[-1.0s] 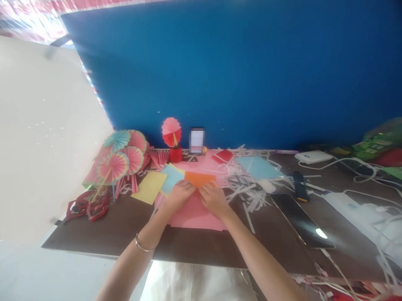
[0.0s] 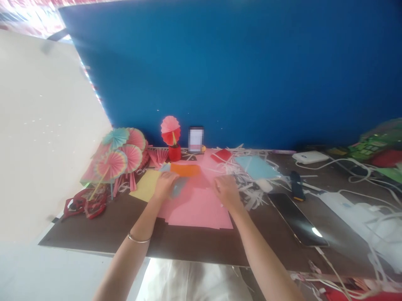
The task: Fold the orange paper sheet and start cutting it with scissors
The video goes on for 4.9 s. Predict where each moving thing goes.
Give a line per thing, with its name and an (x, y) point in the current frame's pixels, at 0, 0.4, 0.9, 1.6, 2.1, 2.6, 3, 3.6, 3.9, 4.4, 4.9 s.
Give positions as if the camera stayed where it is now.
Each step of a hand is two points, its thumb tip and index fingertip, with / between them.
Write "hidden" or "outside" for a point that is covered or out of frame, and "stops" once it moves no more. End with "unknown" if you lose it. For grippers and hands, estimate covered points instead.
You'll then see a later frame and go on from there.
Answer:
orange paper sheet: (185, 171) (190, 172) (196, 175) (200, 174) (197, 179) stops
left hand: (175, 178)/(179, 179) (188, 187)/(194, 189) (189, 188)/(193, 189) (183, 184)/(187, 178) (186, 191)/(189, 194) (184, 188)/(184, 191) (184, 188)/(181, 191) (183, 187)/(180, 190) (183, 188)/(180, 191) (189, 196)/(199, 191) (201, 203)/(200, 191)
right hand: (214, 181)/(211, 183) (203, 187)/(200, 187) (204, 188)/(200, 189) (208, 186)/(203, 185) (203, 192)/(200, 196) (203, 190)/(203, 194) (202, 189)/(205, 194) (202, 189)/(207, 194) (202, 189)/(207, 194) (202, 189)/(205, 194) (206, 189)/(209, 194)

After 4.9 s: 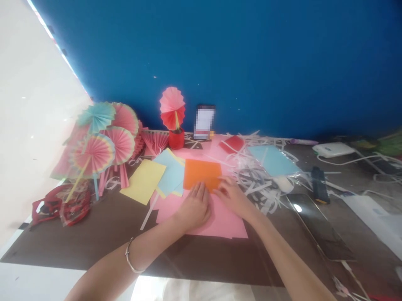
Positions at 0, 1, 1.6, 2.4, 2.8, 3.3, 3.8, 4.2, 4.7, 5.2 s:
left hand: (209, 206)/(208, 189) (213, 207)/(209, 188) (215, 208)/(210, 189) (218, 217)/(210, 189) (210, 205)/(206, 185) (195, 192)/(201, 190) (196, 188)/(208, 185) (195, 184)/(203, 184) (186, 178)/(195, 177) (197, 186)/(205, 184)
right hand: (216, 188)/(219, 194) (220, 195)/(216, 193) (220, 203)/(216, 194) (226, 202)/(223, 195) (219, 195)/(214, 195) (213, 190)/(205, 190) (210, 189)/(208, 193) (218, 188)/(218, 195) (230, 179)/(229, 185) (214, 186)/(207, 186)

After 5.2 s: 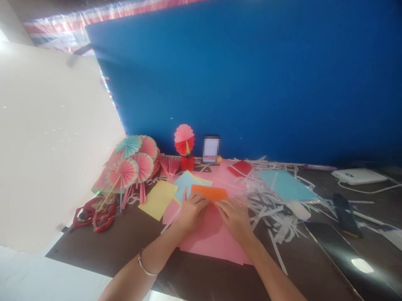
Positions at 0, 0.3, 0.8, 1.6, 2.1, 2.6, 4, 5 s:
orange paper sheet: (209, 194) (208, 194) (212, 194) (223, 192) (207, 190) (212, 185) (213, 188) (209, 186)
left hand: (205, 204)/(212, 203) (205, 206)/(212, 206) (204, 207)/(205, 209) (194, 189)/(205, 197) (198, 190)/(201, 189) (203, 196)/(204, 189) (206, 200)/(207, 192) (215, 212)/(214, 194)
right hand: (219, 204)/(214, 205) (219, 206)/(213, 206) (230, 203)/(222, 204) (239, 203)/(230, 199) (226, 206)/(215, 202) (223, 207)/(216, 207) (221, 209)/(213, 208) unknown

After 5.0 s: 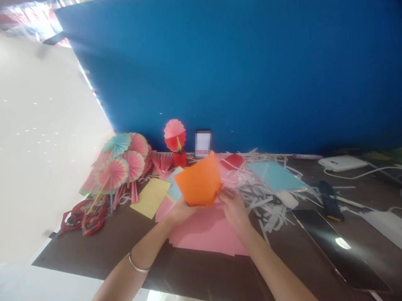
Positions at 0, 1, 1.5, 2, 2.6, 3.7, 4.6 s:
orange paper sheet: (200, 181) (207, 204) (202, 197) (196, 193) (187, 186) (197, 187) (189, 177)
scissors: hidden hidden hidden hidden (226, 188) (235, 188) (223, 200)
left hand: (205, 207)/(205, 189) (197, 196)/(196, 186) (192, 190)/(177, 174) (187, 190)/(191, 186) (186, 186)/(183, 180) (191, 191)/(188, 179) (183, 183)/(177, 172)

